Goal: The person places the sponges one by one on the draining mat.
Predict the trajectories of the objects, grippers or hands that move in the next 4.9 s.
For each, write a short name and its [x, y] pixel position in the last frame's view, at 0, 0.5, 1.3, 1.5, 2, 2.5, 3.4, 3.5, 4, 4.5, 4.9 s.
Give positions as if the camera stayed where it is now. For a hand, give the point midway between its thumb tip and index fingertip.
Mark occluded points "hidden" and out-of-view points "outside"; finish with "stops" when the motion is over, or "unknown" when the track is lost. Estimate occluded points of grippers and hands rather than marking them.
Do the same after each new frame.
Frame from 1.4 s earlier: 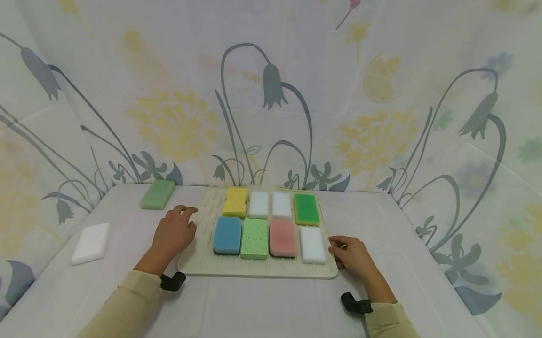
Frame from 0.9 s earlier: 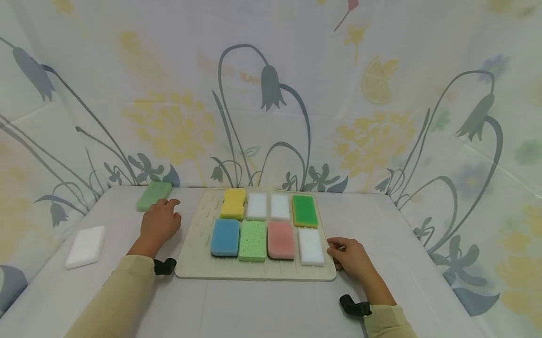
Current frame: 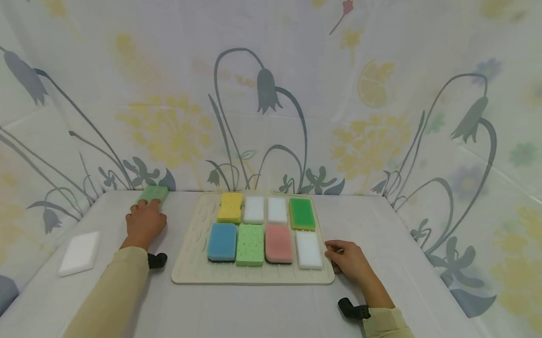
pale green sponge: [151, 199] [152, 199] [152, 198] [151, 199] [152, 201] [160, 204] [177, 205] [179, 205] [188, 206] [196, 207] [202, 207]
left hand: [164, 207] [158, 206] [156, 205] [156, 206] [159, 207] [167, 208] [183, 210] [185, 210] [193, 212] [201, 212] [207, 212]

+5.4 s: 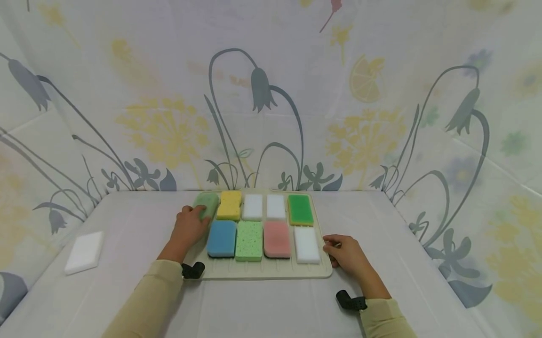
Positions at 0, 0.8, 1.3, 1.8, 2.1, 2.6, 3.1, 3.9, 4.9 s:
left hand: [210, 211] [213, 212] [213, 211] [205, 212] [195, 214] [174, 220] [155, 222] [118, 234] [102, 245]

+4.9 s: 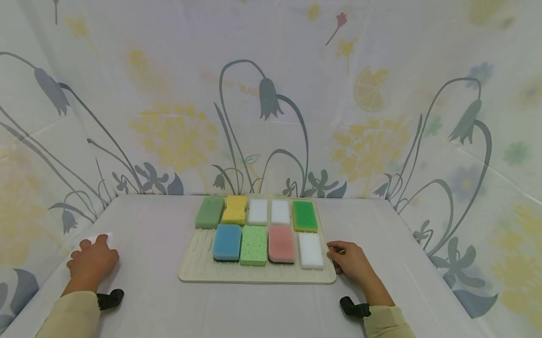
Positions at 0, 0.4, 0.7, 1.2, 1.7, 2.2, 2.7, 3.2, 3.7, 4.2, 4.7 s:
white sponge: [93, 253] [98, 250] [111, 244] [127, 241] [143, 241] [155, 243] [166, 247] [180, 248] [192, 245] [199, 244] [202, 243]
left hand: [111, 245] [116, 242] [125, 238] [140, 236] [155, 237] [167, 240] [178, 245] [190, 246] [202, 244] [207, 243] [209, 242]

